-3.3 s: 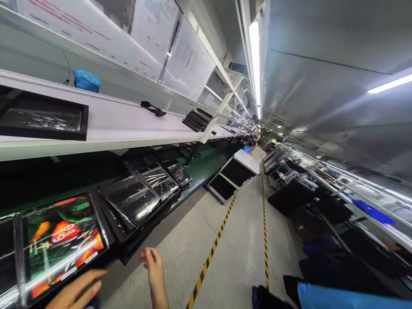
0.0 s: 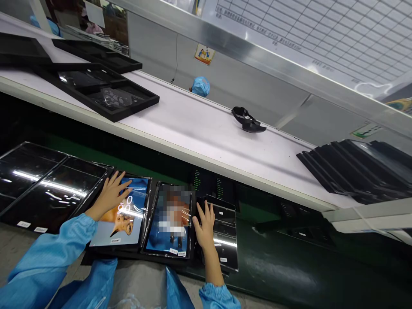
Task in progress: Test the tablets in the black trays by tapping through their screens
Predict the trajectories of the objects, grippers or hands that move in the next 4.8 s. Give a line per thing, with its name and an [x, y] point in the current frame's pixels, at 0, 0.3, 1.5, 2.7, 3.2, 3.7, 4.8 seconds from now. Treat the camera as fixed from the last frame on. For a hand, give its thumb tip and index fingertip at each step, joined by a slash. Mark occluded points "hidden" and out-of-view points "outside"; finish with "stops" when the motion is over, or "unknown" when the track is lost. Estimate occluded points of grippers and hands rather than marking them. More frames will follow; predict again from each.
black foam tablet tray: [149, 218] [149, 218] [150, 216] [158, 220] stops
tablet with fox wallpaper: [122, 212] [122, 212] [122, 210] [122, 212] [104, 210] [107, 204] [116, 206]
left hand: [130, 189]/[131, 181] [104, 230]/[109, 229] [100, 214]/[99, 206] [96, 250]/[100, 249] [57, 220]/[62, 215] [80, 180]/[88, 179] [87, 214]/[90, 199]
right hand: [194, 215]/[197, 203] [194, 229]/[198, 219] [190, 222]/[197, 216] [134, 175]/[140, 177] [139, 178]/[141, 187] [150, 186]/[152, 187] [131, 208]/[130, 199]

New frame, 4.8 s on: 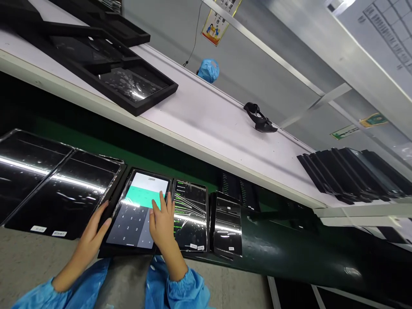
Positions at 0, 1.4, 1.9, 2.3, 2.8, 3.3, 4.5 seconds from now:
black foam tablet tray: [171, 215] [171, 215] [171, 215] [171, 215] [171, 215] [164, 214] [162, 214]
left hand: [110, 219]/[107, 202] [121, 200]/[119, 189] [120, 204]/[120, 193] [120, 204]/[120, 194] [121, 209]/[119, 198] [139, 200]/[129, 181] [115, 223]/[107, 210]
right hand: [154, 211]/[151, 201] [157, 210]/[159, 199] [154, 209]/[157, 199] [156, 209]/[164, 198] [211, 222]/[213, 217] [208, 224]/[207, 217] [208, 224]/[207, 218]

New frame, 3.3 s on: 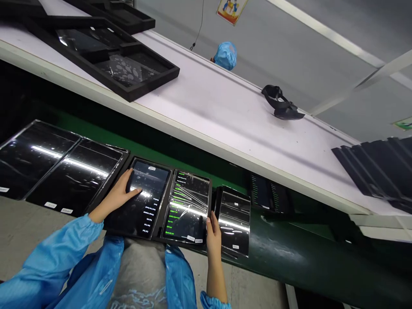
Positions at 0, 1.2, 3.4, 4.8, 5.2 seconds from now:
black foam tablet tray: [167, 204] [166, 205] [200, 153] [196, 164] [196, 164]
tablet with fox wallpaper: [140, 199] [140, 200] [190, 149] [185, 161] [185, 161]
left hand: [138, 187]/[131, 168] [115, 206]/[111, 195] [171, 152]/[168, 152] [118, 216]/[112, 205] [118, 214]/[112, 207]
right hand: [209, 218]/[211, 212] [210, 219]/[210, 212] [222, 165]/[218, 165] [167, 223]/[177, 202] [165, 220]/[174, 200]

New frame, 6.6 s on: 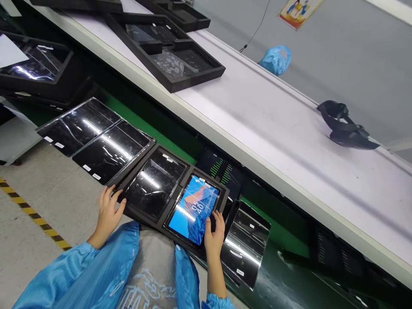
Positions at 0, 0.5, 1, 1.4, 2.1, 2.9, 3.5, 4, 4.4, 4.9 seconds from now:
left hand: [124, 199]/[124, 191] [129, 197]/[127, 193] [142, 200]/[144, 190] [161, 201]/[168, 192] [126, 216]/[131, 205] [126, 208]/[123, 195] [138, 208]/[138, 194] [138, 207]/[138, 191] [136, 201]/[139, 189] [127, 197]/[125, 180]
right hand: [209, 219]/[211, 212] [207, 219]/[208, 213] [204, 219]/[208, 211] [200, 220]/[197, 213] [200, 209]/[198, 202] [164, 216]/[158, 210] [203, 228]/[213, 217] [202, 240]/[218, 231] [209, 236]/[215, 228] [212, 219]/[224, 214]

